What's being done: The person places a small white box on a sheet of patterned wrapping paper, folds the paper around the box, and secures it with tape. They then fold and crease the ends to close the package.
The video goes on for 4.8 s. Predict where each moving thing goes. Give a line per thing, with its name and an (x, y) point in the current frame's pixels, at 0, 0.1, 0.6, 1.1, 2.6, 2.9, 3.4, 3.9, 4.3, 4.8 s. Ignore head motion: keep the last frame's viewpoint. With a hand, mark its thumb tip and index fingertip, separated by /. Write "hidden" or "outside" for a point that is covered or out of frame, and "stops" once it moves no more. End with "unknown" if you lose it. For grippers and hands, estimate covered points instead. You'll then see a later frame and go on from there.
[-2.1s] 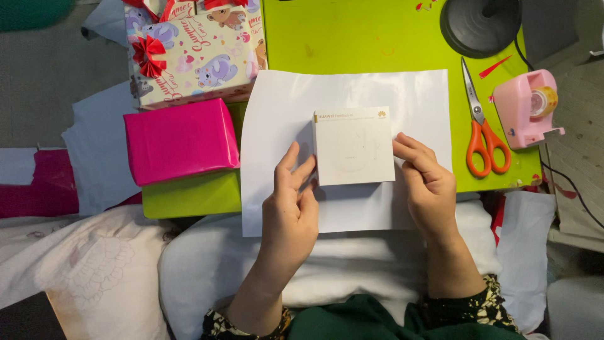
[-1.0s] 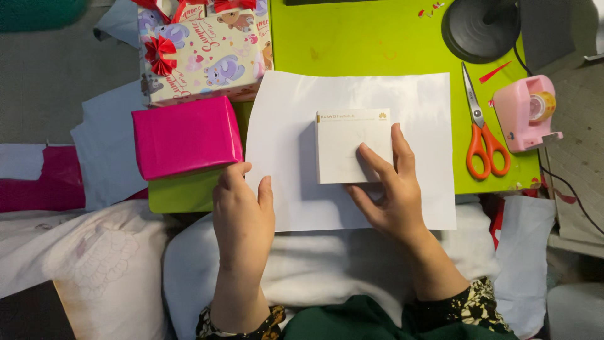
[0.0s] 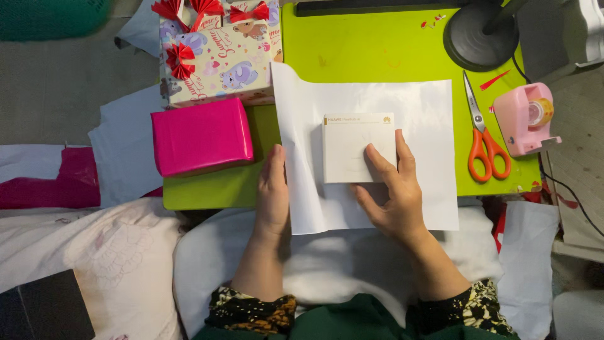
small white box: (359, 148) (359, 148) (377, 142) (381, 140) (380, 146) stops
left hand: (274, 149)/(291, 147) (274, 150)/(302, 139) (298, 154)/(314, 124) (331, 158)/(323, 122) (335, 164)/(347, 126) (335, 164)/(351, 127) (335, 166)/(350, 129) (337, 168)/(351, 128) (340, 173)/(355, 130) (337, 170)/(357, 134)
right hand: (354, 188)/(369, 148) (354, 187)/(369, 148) (356, 187)/(369, 148) (353, 185)/(370, 145) (391, 184)/(394, 137) (399, 180)/(390, 140) (400, 180)/(388, 141) (398, 171)/(388, 141) (385, 169)/(387, 142) (387, 172)/(387, 142)

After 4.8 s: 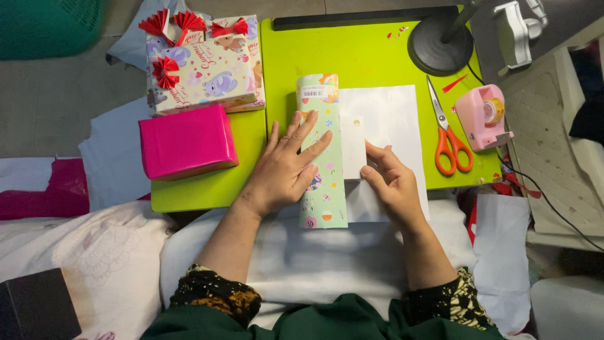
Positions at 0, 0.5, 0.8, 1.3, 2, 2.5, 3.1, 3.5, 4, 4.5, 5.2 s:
small white box: (354, 146) (352, 148) (352, 148) (352, 146) (353, 146) (355, 144) (353, 146) (352, 160) hidden hidden hidden
green patterned wrapping paper: (346, 152) (348, 154) (350, 153) (350, 151) (340, 150) stops
right hand: (361, 170)/(361, 142) (408, 163)/(432, 151) (410, 159)/(421, 158) (410, 139)/(417, 147) (369, 145)/(366, 114) (375, 144)/(367, 113) (369, 148)/(363, 111) (359, 160)/(352, 125) (351, 174)/(335, 152) (358, 203)/(379, 189) (371, 213)/(375, 217)

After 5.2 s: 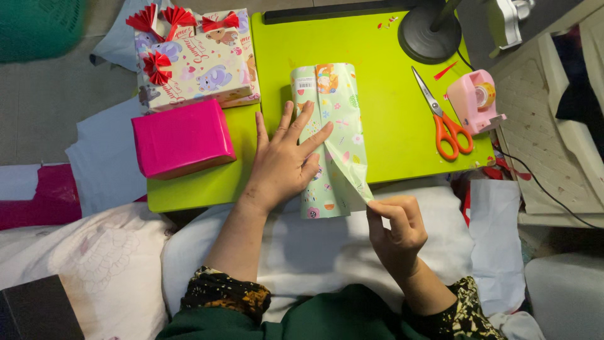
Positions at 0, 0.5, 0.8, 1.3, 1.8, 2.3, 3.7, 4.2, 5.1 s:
left hand: (316, 158)/(331, 126) (316, 157)/(331, 126) (316, 157)/(332, 126) (315, 156)/(332, 126) (315, 156)/(329, 124) (317, 158)/(310, 112) (306, 146)/(301, 107) (310, 144)/(317, 114) (330, 150)/(334, 127)
right hand: (369, 202)/(374, 206) (367, 206)/(371, 206) (354, 190)/(377, 185) (356, 188)/(375, 184) (384, 161)/(380, 144) (361, 138)/(363, 109) (329, 140)/(358, 103) (328, 140)/(358, 104) (353, 216)/(374, 177)

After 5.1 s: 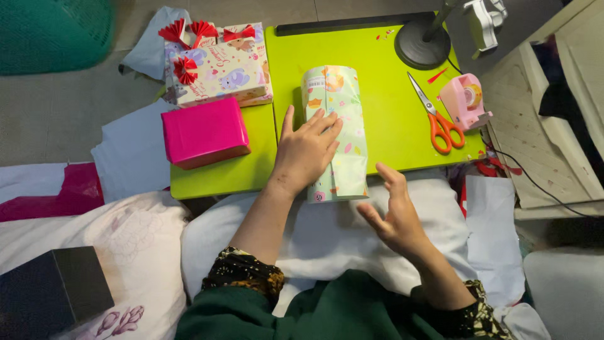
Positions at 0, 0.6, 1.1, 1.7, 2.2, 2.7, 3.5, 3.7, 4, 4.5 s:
left hand: (336, 144)/(339, 124) (338, 144)/(339, 122) (337, 145)/(338, 122) (334, 145)/(337, 122) (318, 137)/(326, 116) (321, 142)/(323, 119) (333, 147)/(336, 118) (335, 148)/(339, 119) (334, 149)/(337, 120) (329, 144)/(338, 120)
right hand: (359, 204)/(377, 168) (363, 188)/(373, 194) (350, 174)/(375, 170) (387, 177)/(384, 166) (348, 156)/(342, 136) (338, 158)/(334, 135) (358, 153)/(352, 139) (360, 153)/(354, 141) (360, 155)/(351, 145) (363, 153)/(353, 140)

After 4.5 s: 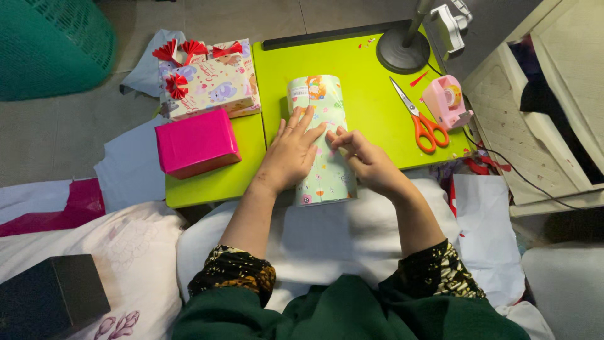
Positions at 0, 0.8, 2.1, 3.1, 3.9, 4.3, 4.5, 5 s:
left hand: (317, 148)/(324, 125) (312, 145)/(314, 117) (307, 154)/(303, 122) (308, 156)/(314, 119) (319, 151)/(288, 101) (322, 154)/(289, 100) (321, 154)/(294, 101) (320, 154)/(303, 108)
right hand: (349, 155)/(339, 143) (334, 148)/(344, 115) (333, 149)/(342, 116) (328, 147)/(340, 114) (328, 147)/(340, 114) (343, 145)/(352, 116) (396, 134)/(403, 119) (472, 106)/(475, 107)

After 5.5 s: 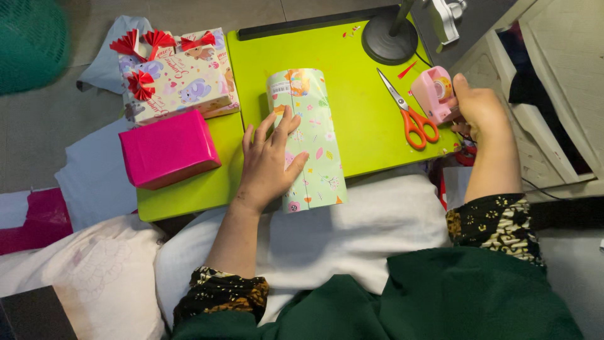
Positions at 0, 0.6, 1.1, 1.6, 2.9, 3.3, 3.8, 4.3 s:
piece of clear tape: hidden hidden hidden hidden (446, 121) (390, 140) (317, 152) (308, 149)
left hand: (307, 158)/(287, 109) (305, 158)/(286, 111) (304, 158)/(283, 111) (304, 159)/(283, 112) (305, 158)/(283, 109) (307, 158)/(289, 111) (305, 158)/(298, 120) (307, 159)/(280, 109)
right hand: (454, 80)/(448, 103) (445, 85)/(447, 104) (457, 95)/(457, 101) (454, 102)/(467, 93) (449, 122)/(463, 106) (407, 143)/(411, 116) (325, 149)/(319, 132) (316, 150)/(315, 144)

